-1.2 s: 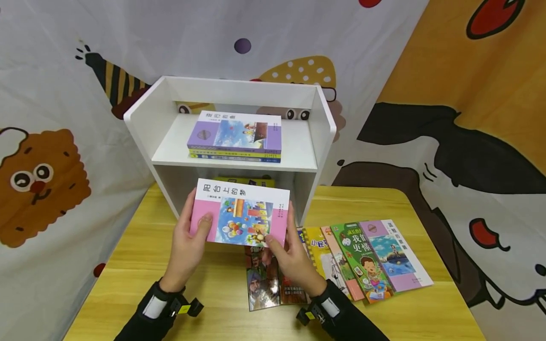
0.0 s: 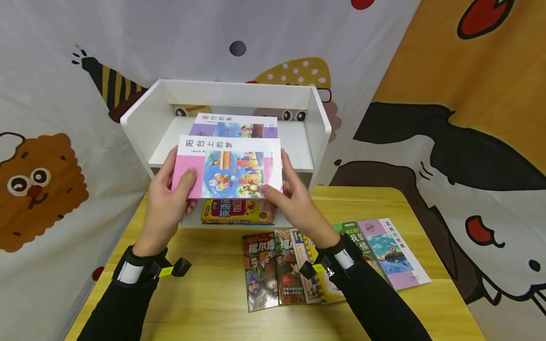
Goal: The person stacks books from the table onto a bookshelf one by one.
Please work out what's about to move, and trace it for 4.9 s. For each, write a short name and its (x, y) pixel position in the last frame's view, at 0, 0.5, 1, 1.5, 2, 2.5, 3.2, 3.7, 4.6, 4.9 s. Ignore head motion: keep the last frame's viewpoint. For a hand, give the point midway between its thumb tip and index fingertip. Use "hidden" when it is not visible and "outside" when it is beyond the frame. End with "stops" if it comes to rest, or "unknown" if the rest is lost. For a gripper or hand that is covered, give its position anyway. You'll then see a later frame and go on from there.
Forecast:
pink and white book with colorful illustration: (228, 168) (228, 160) (229, 151) (229, 146) (231, 138) (232, 133) (232, 129) stops
left hand: (187, 158) (192, 167) (193, 164) (196, 159) (198, 152) (197, 146) (196, 145) (194, 145) (220, 203) (231, 225)
right hand: (276, 168) (278, 166) (278, 162) (271, 160) (269, 150) (267, 147) (269, 144) (271, 145) (300, 202) (330, 209)

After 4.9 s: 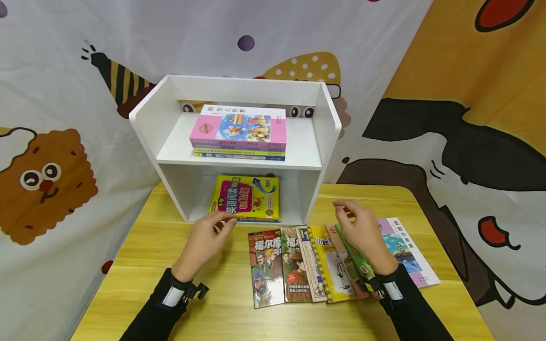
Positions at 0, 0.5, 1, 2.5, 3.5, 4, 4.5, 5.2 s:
lilac and white book with sea illustration: (404, 252) (404, 252) (398, 252) (378, 241) (297, 237) (277, 222) (261, 202) (257, 205)
left hand: (237, 222) (250, 241) (256, 244) (261, 232) (283, 222) (252, 206) (220, 194) (221, 199)
right hand: (338, 207) (372, 224) (403, 238) (389, 217) (308, 219) (315, 210) (312, 210) (295, 210)

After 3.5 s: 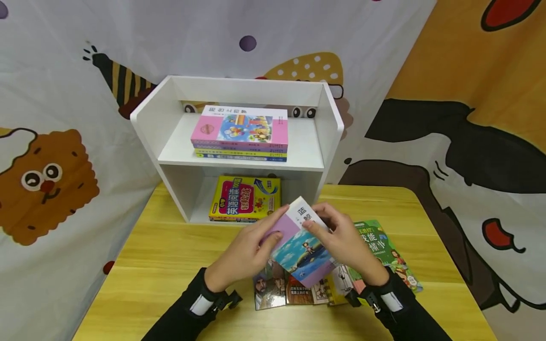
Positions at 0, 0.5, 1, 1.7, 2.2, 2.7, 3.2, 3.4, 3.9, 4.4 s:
lilac and white book with sea illustration: (300, 243) (281, 227) (261, 206) (256, 206) (249, 203) (246, 206) (245, 211) (244, 210) (243, 203) (243, 200)
left hand: (284, 224) (254, 208) (221, 196) (223, 200) (224, 206) (225, 209) (225, 219) (224, 220) (221, 219) (220, 217)
right hand: (310, 221) (317, 212) (314, 211) (297, 211) (285, 205) (279, 209) (274, 217) (273, 218) (272, 215) (270, 215)

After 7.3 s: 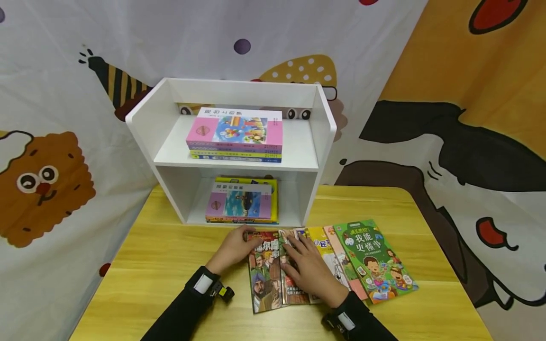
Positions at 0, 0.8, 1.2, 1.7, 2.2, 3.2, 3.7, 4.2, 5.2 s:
red Sherlock Holmes book: (265, 270) (256, 264) (255, 247) (262, 236) (267, 244) (254, 216) (245, 189) (238, 162) (233, 150)
left hand: (260, 235) (250, 225) (239, 211) (237, 208) (241, 213) (214, 205) (199, 176) (195, 151) (192, 157)
right hand: (286, 257) (287, 255) (285, 246) (293, 236) (298, 232) (299, 226) (297, 197) unknown

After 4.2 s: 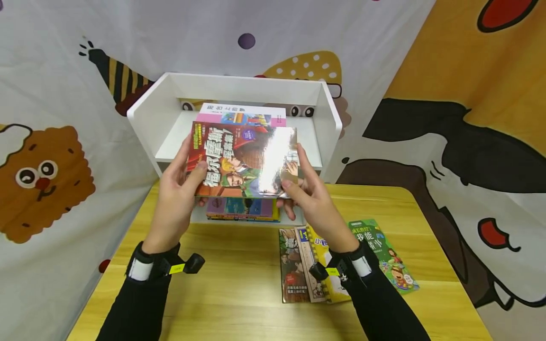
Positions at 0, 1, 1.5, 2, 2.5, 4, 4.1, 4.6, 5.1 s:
red Sherlock Holmes book: (242, 160) (237, 147) (235, 138) (238, 130) (239, 125) (239, 119) stops
left hand: (199, 148) (195, 154) (199, 150) (199, 143) (197, 136) (189, 141) (189, 145) (222, 188) (247, 228)

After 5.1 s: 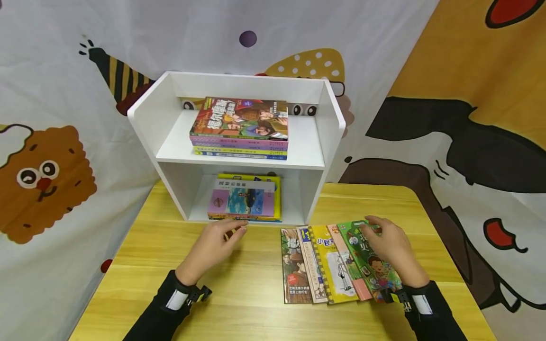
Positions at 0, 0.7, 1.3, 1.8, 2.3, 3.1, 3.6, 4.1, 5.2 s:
green children's book: (375, 260) (377, 259) (371, 260) (367, 255) (352, 248) (314, 250) (287, 216) (263, 219) (248, 211)
left hand: (248, 228) (261, 245) (274, 252) (275, 254) (279, 232) (287, 226) (239, 208) (222, 212) (215, 205)
right hand: (367, 221) (387, 240) (382, 241) (384, 232) (373, 222) (334, 223) (347, 217) (311, 232) (282, 214)

